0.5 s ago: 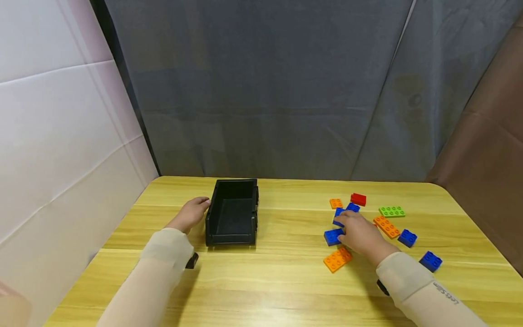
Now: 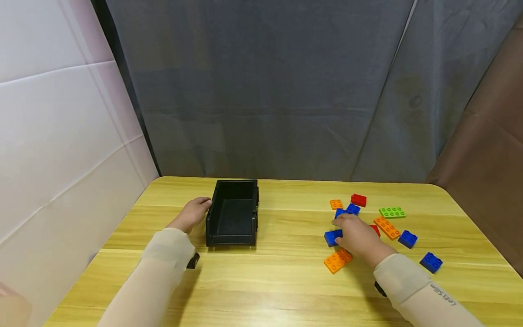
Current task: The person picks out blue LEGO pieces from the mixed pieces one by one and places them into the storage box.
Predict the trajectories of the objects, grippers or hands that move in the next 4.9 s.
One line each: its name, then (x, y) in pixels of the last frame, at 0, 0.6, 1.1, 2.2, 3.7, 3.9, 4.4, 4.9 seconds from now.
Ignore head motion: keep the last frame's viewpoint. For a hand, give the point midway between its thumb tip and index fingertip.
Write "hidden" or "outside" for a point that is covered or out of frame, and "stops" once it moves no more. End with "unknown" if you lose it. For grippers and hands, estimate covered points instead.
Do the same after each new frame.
blue rectangular LEGO brick: (333, 237) (333, 238) (332, 237) (318, 233) (264, 219) (259, 219) (247, 220) (236, 223)
right hand: (322, 231) (320, 237) (319, 239) (305, 234) (251, 220) (246, 219) (234, 220) (223, 224)

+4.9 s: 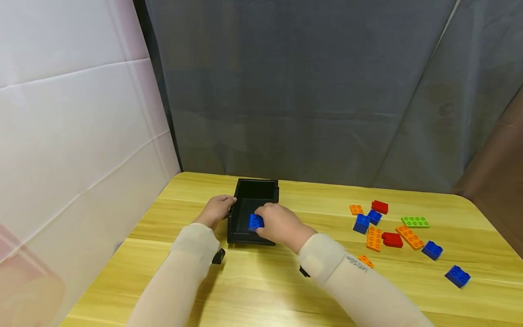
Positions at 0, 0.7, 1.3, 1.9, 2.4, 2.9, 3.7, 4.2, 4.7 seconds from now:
blue rectangular LEGO brick: (257, 222) (249, 222) (247, 223) (245, 223) (244, 222) (244, 222) (241, 224) stops
right hand: (244, 221) (237, 222) (236, 224) (235, 223) (233, 222) (233, 224) (232, 228) stops

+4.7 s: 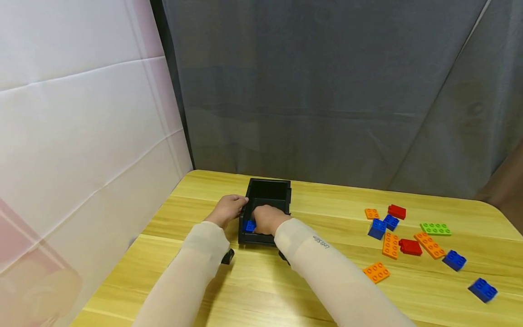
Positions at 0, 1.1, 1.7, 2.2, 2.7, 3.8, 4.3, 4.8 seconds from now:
right hand: (243, 229) (242, 227) (241, 228) (241, 216) (244, 211) (274, 205) (297, 203) (318, 204)

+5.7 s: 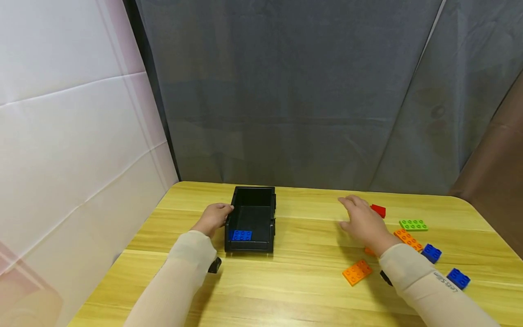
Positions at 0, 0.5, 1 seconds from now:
right hand: (328, 210) (334, 213) (338, 218)

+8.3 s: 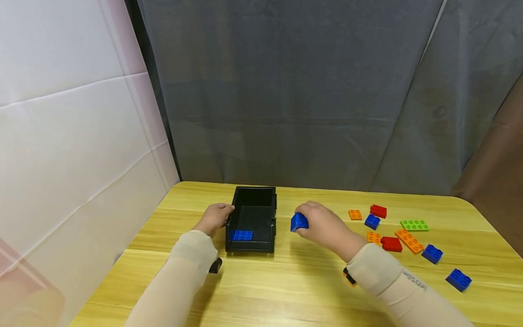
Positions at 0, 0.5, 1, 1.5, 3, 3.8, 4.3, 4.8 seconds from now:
blue LEGO brick: (299, 223) (284, 225) (268, 226) (261, 227) (258, 229) (253, 230) hidden hidden
right hand: (284, 221) (269, 225) (252, 225) (246, 227) (246, 230) stops

